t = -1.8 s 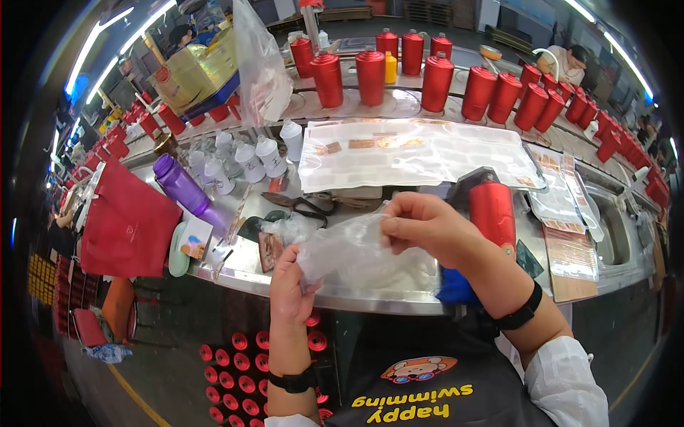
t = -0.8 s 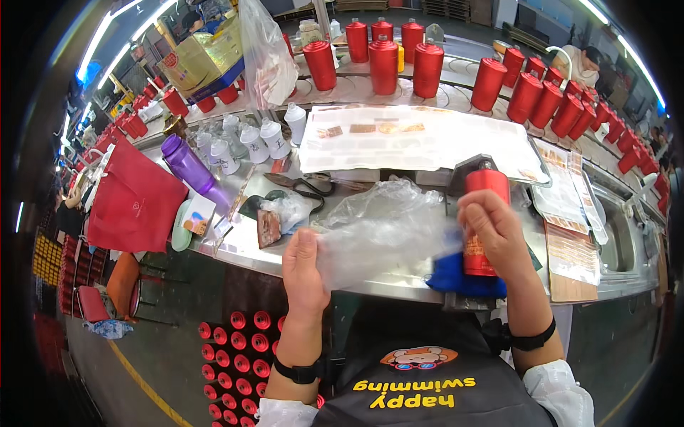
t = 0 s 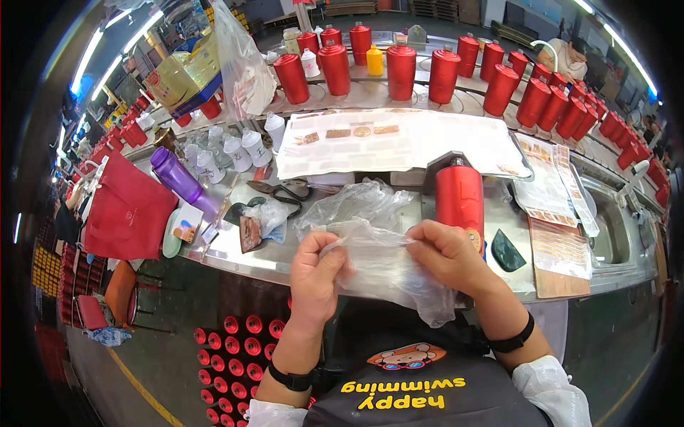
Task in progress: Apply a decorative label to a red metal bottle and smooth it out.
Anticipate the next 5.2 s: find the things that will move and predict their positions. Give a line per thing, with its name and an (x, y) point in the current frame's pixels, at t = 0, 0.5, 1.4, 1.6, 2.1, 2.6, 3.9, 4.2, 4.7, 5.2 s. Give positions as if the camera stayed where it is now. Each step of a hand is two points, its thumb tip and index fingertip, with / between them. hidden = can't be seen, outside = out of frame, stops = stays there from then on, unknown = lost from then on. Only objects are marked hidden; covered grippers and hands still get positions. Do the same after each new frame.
clear plastic bag: (387, 269) (391, 268) (455, 226) (451, 217) (397, 215) (398, 266) (362, 254) (356, 255) (353, 252) (331, 205)
crumpled clear plastic bag: (358, 207) (358, 207) (358, 207) (350, 225) (323, 215) (358, 250) (104, 169) hidden hidden hidden
small whitish plastic wrapper: (270, 216) (270, 216) (270, 216) (270, 216) (270, 216) (270, 216) (270, 216) (270, 216) (253, 192) (282, 235)
left hand: (340, 247)/(340, 243) (355, 250)/(354, 231) (320, 222)/(304, 215) (307, 221)/(296, 212) (379, 254)/(376, 230) (364, 274)/(348, 222) (103, 189)/(88, 184) (196, 187)/(195, 166) (242, 189)/(249, 180) (278, 216)/(275, 217)
right hand: (407, 247)/(408, 245) (406, 226)/(407, 238) (481, 197)/(474, 185) (471, 202)/(461, 190) (382, 229)/(378, 195) (392, 232)/(379, 228) (369, 237)/(364, 231) (362, 241)/(359, 234) (363, 238)/(355, 231) (342, 218)/(337, 204)

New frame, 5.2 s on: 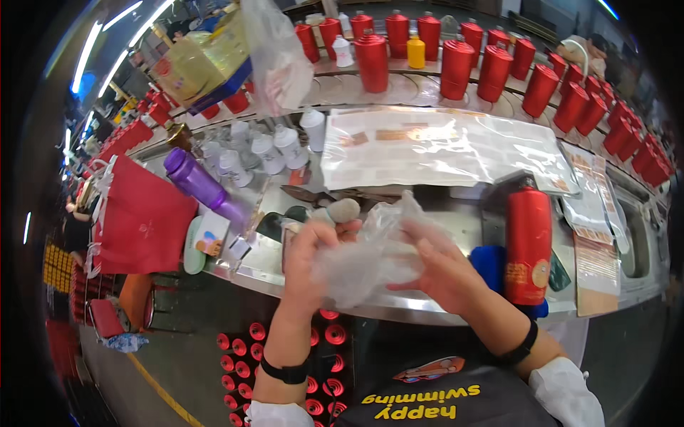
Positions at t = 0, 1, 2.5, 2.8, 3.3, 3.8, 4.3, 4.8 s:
brown scraper card: (294, 247) (296, 244) (258, 255) stops
clear plastic bag: (398, 226) (429, 272) (438, 302) (441, 303) (435, 297) (437, 272) (433, 256) (436, 254)
small whitish plastic wrapper: (351, 272) (438, 296) hidden hidden hidden hidden hidden hidden
blue and white plastic packet: (324, 251) (324, 251) (347, 253) (354, 257) (359, 251) (371, 254) (378, 256) (393, 271)
left hand: (339, 244)/(334, 244) (299, 252)/(277, 233) (334, 264)/(345, 249) (340, 269)/(349, 251) (362, 272)/(364, 254) (377, 276)/(381, 259) (389, 272)/(393, 262) (422, 297)/(383, 253)
right hand: (415, 245)/(401, 223) (438, 267)/(430, 246) (435, 287)/(427, 288) (438, 286)/(424, 280) (443, 271)/(427, 269) (441, 253)/(429, 240) (422, 269)/(409, 247) (424, 267)/(415, 245)

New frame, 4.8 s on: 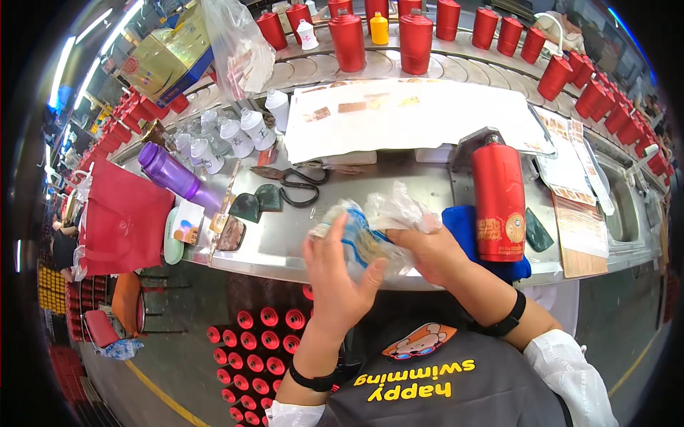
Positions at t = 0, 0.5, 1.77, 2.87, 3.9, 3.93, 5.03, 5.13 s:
brown scraper card: (230, 234) (230, 234) (230, 234) (230, 234) (230, 234) (230, 234) (329, 245) (352, 254)
clear plastic bag: (400, 217) (391, 228) hidden hidden hidden hidden hidden hidden
blue and white plastic packet: (357, 237) (377, 242) hidden hidden hidden hidden hidden hidden
left hand: (388, 261)/(342, 218) (383, 255)/(373, 231) (148, 92)/(147, 91) (186, 222)/(182, 221) (127, 25)/(116, 34) (131, 30)/(123, 39) (304, 239)/(319, 236) (327, 243)/(340, 241)
right hand: (388, 230)/(377, 209) (381, 245)/(375, 210) (463, 235)/(450, 218) (449, 260)/(442, 245) (445, 269)/(438, 257) (445, 267)/(439, 255) (371, 257)/(362, 238) (362, 254)/(358, 248)

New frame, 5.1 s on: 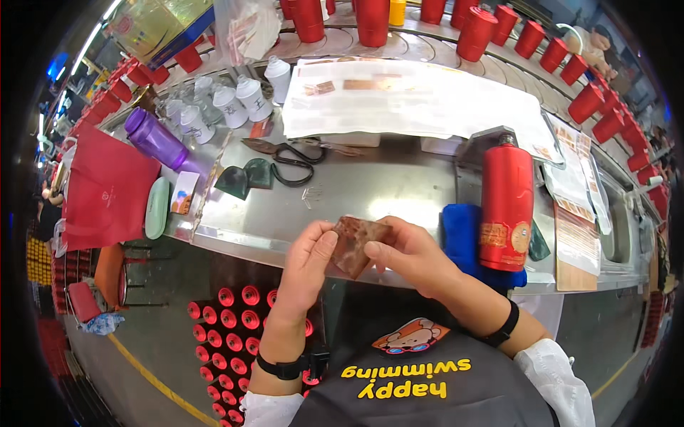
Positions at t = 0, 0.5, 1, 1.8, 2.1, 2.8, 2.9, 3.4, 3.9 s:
brown scraper card: (356, 244) (400, 253) (539, 238) (525, 249) (531, 227) (515, 259) (515, 260) (524, 253) (529, 253)
left hand: (329, 230)/(343, 228) (382, 241)/(384, 236) (501, 278)/(492, 212) (497, 272)/(479, 204) (499, 276)/(478, 204) (488, 273)/(475, 204) stops
right hand: (367, 246)/(361, 238) (399, 269)/(399, 231) (546, 247)/(548, 218) (523, 256)/(530, 246) (527, 230)/(535, 217) (516, 281)/(523, 269) (515, 284)/(521, 271) (534, 243)/(524, 233) (538, 245)/(529, 231)

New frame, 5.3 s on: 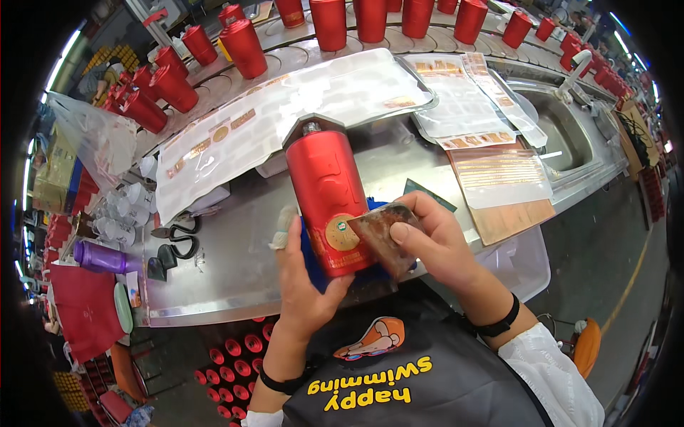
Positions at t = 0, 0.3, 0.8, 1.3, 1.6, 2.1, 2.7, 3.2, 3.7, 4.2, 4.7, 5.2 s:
brown scraper card: (387, 238) (355, 239) (339, 252) (341, 250) (336, 273) (347, 271) (358, 269) (418, 230) (405, 229) (400, 216) (403, 235) hidden
left hand: (350, 272)/(298, 220) (346, 268)/(329, 252) (328, 268)/(334, 260) (330, 266)/(330, 262) (307, 267)/(317, 267) (327, 271)/(340, 262) (330, 275)/(347, 265) (352, 267)/(310, 215) (352, 270)/(299, 218) (348, 269)/(303, 222) (350, 264)/(305, 217) (354, 264)/(305, 212)
right hand: (391, 227)/(384, 216) (370, 238)/(362, 220) (363, 247)/(349, 234) (368, 264)/(358, 244) (369, 282)/(354, 283) (368, 260)/(357, 254) (375, 249)/(358, 247) (428, 199)/(418, 202) (408, 208)/(402, 207) (406, 208)/(393, 191) (401, 215)/(386, 203) (378, 224)/(385, 223)

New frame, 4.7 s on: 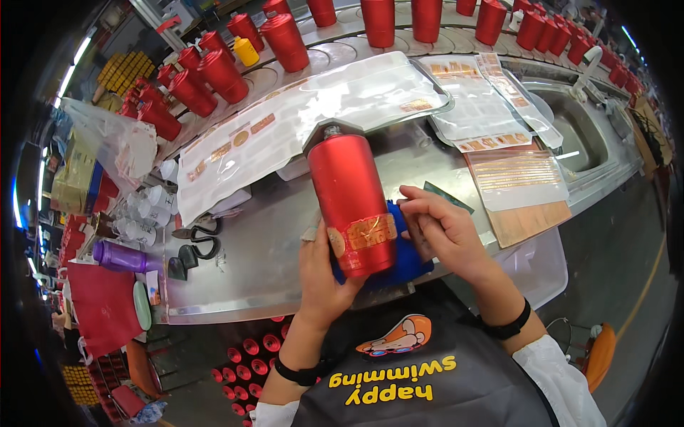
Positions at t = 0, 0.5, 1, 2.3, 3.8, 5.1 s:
brown scraper card: (419, 237) hidden hidden (418, 201) (40, 213) hidden
left hand: (368, 266)/(324, 220) (371, 265)/(324, 215) (370, 266)/(323, 214) (376, 270)/(314, 213) (42, 211)/(41, 207) (374, 271)/(317, 211)
right hand: (417, 217)/(403, 205) (395, 226)/(401, 225) (409, 232)/(416, 232) (417, 181)/(413, 173) (437, 169)/(427, 150) (399, 218)/(387, 202)

